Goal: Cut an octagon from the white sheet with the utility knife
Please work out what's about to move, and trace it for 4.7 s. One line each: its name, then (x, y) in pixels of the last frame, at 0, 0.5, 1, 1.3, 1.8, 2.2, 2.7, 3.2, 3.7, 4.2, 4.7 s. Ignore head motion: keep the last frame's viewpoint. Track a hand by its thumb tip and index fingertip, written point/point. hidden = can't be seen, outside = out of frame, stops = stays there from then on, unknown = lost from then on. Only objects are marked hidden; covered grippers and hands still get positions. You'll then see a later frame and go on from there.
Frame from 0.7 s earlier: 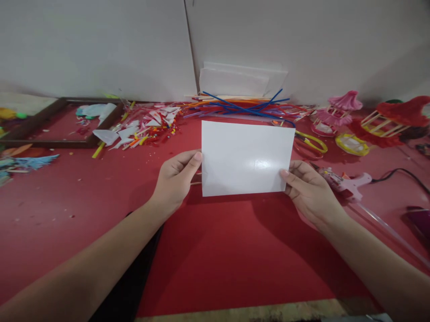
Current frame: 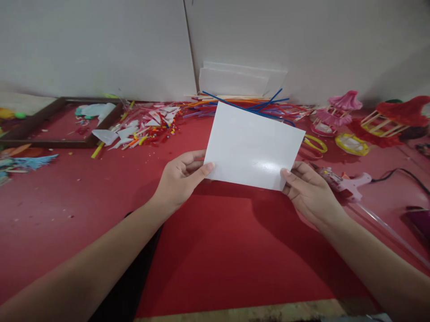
white paper sheet: (253, 148) (244, 188) (242, 210) (243, 216) (243, 229) (237, 247) (246, 246) (234, 234) (218, 197) (222, 238) (223, 237)
green and black utility knife: (282, 170) (282, 170) (282, 170) (282, 170) (282, 170) (282, 170) (282, 170) (282, 170) (282, 170) (294, 189) (285, 209)
long wooden stick: (197, 183) (197, 183) (197, 183) (197, 183) (197, 183) (197, 183) (209, 180) (228, 156) (225, 151) stops
short wooden stick: hidden hidden hidden hidden hidden hidden (204, 170) (213, 156) (221, 143) stops
left hand: (216, 165)/(211, 154) (205, 157)/(204, 152) (217, 168)/(218, 160) (221, 173)/(221, 165) (228, 184)/(227, 176) (236, 197)/(235, 182) (202, 182)/(203, 176) (225, 159)/(223, 152) (253, 214)/(241, 183) (261, 246)/(248, 199) (227, 207)/(232, 179)
right hand: (283, 169)/(286, 167) (298, 162)/(291, 163) (276, 184)/(272, 180) (272, 188)/(272, 186) (270, 186)/(271, 188) (268, 192)/(267, 183) (273, 203)/(274, 206) (261, 230)/(248, 203) (261, 202)/(251, 191) (285, 186)/(276, 168) (279, 196)/(265, 179)

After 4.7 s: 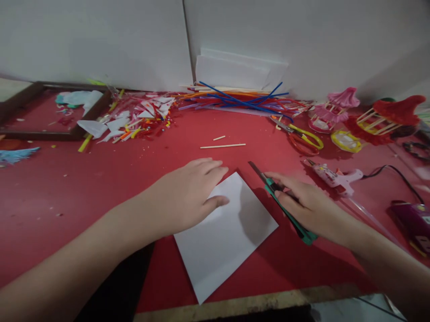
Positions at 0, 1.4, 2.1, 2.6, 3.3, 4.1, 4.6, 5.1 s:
green and black utility knife: (285, 206) (283, 212) (300, 232) (304, 238) (302, 234) (292, 226) stops
left hand: (226, 203)/(231, 175) (239, 215)/(241, 204) (243, 215)/(245, 196) stops
right hand: (277, 192)/(263, 175) (269, 193)/(256, 181) (280, 211)/(261, 191) (285, 216)/(263, 199) (283, 218)/(259, 194) (278, 213)/(255, 190) stops

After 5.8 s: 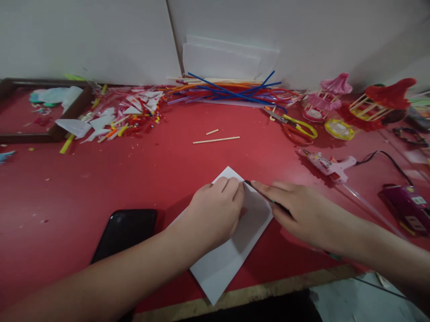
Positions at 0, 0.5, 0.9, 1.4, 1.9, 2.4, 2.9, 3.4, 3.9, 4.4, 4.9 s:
white paper sheet: (220, 232) (220, 232) (221, 231) (220, 230) (220, 230) (222, 229) (223, 229) (222, 230) (230, 231) (223, 242) (223, 242)
green and black utility knife: (286, 212) (285, 212) (297, 216) (299, 219) (307, 225) (313, 235) (324, 249) (330, 256) (330, 239) (281, 202) (283, 190)
left hand: (239, 206)/(240, 189) (239, 206)/(240, 190) (242, 208)/(241, 194) (242, 207)/(240, 196) (242, 207)/(243, 192) (241, 207)/(242, 191) (245, 207)/(241, 186) (245, 208)/(241, 187) (245, 204)/(246, 181) (241, 179)/(228, 161) (222, 163)/(224, 156)
right hand: (274, 203)/(250, 184) (272, 202)/(250, 185) (267, 196)/(248, 194) (269, 199)/(250, 198) (273, 203)/(254, 199) (281, 209)/(256, 198) (296, 234)/(266, 227) (317, 246)/(278, 219) (317, 230)/(296, 201) (261, 187)/(247, 165) (269, 181)/(256, 158)

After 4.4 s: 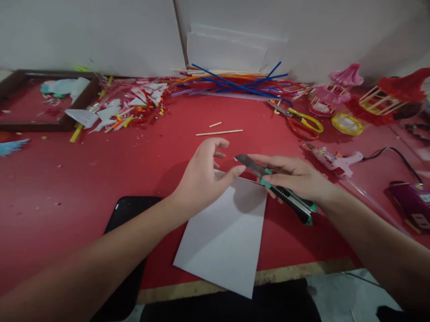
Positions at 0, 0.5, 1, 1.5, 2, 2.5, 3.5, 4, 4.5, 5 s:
white paper sheet: (223, 231) (223, 231) (224, 231) (224, 236) (231, 233) (246, 231) (256, 230) (247, 229) stops
green and black utility knife: (281, 191) (283, 180) (288, 175) (282, 176) (282, 176) (282, 176) (282, 176) (282, 176) (282, 176) (288, 180)
thin white paper strip: (251, 181) (251, 181) (251, 181) (251, 181) (254, 171) (258, 171) (264, 168) (259, 164) (223, 150) (223, 150)
left hand: (241, 171)/(230, 153) (223, 155)/(226, 148) (247, 201)/(231, 180) (247, 189)/(236, 176) (244, 184)/(243, 179) (243, 175)/(244, 176) (249, 182)/(249, 173) (247, 184)/(246, 168) (211, 156)/(206, 132) (249, 215)/(251, 189)
right hand: (262, 179)/(248, 158) (270, 173)/(258, 151) (273, 161)/(269, 143) (263, 177)/(259, 173) (268, 170)/(263, 173) (269, 170)/(260, 167) (274, 161)/(269, 162) (273, 163)/(267, 161) (277, 162)/(279, 151) (275, 172)/(277, 165)

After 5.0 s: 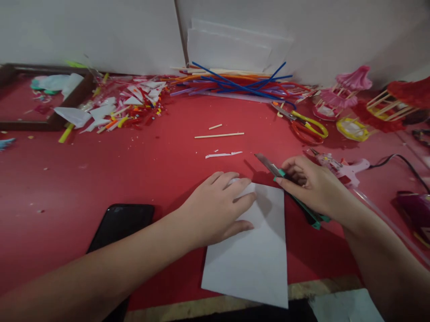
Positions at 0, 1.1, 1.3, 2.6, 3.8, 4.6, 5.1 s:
white paper sheet: (247, 240) (246, 233) (246, 234) (246, 233) (246, 233) (246, 233) (258, 225)
green and black utility knife: (294, 192) (288, 206) (289, 205) (292, 209) (307, 222) (332, 218) (297, 223)
left hand: (250, 225)/(252, 197) (243, 220)/(245, 195) (244, 220)/(246, 195) (251, 222)/(248, 193) (250, 221)/(249, 191) (253, 225)/(240, 193) (255, 230)/(240, 196)
right hand: (279, 179)/(280, 172) (269, 201)/(248, 182) (269, 200)/(248, 185) (269, 198)/(253, 193) (288, 212)/(267, 202) (310, 210)/(277, 188) (278, 209)/(257, 190)

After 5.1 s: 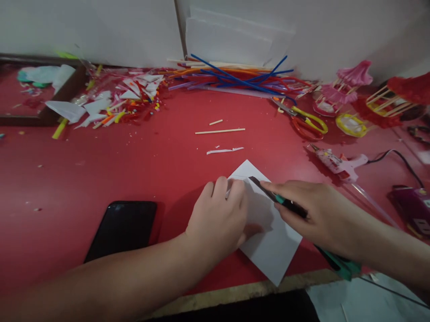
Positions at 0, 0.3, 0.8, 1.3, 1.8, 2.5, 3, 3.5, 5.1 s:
green and black utility knife: (301, 216) (301, 214) (302, 215) (303, 212) (303, 214) (303, 212) (303, 210) (306, 214) (349, 244)
left hand: (256, 224)/(241, 191) (257, 224)/(243, 192) (256, 227)/(250, 189) (258, 230)/(253, 193) (258, 228)/(254, 194) (259, 230)/(253, 197) (259, 226)/(251, 196) (259, 223)/(253, 187) (256, 222)/(252, 187)
right hand: (279, 204)/(258, 185) (281, 201)/(259, 184) (283, 202)/(260, 189) (282, 200)/(259, 185) (281, 202)/(257, 188) (279, 201)/(257, 188) (277, 201)/(256, 187) (281, 205)/(258, 190) (337, 237)/(296, 222)

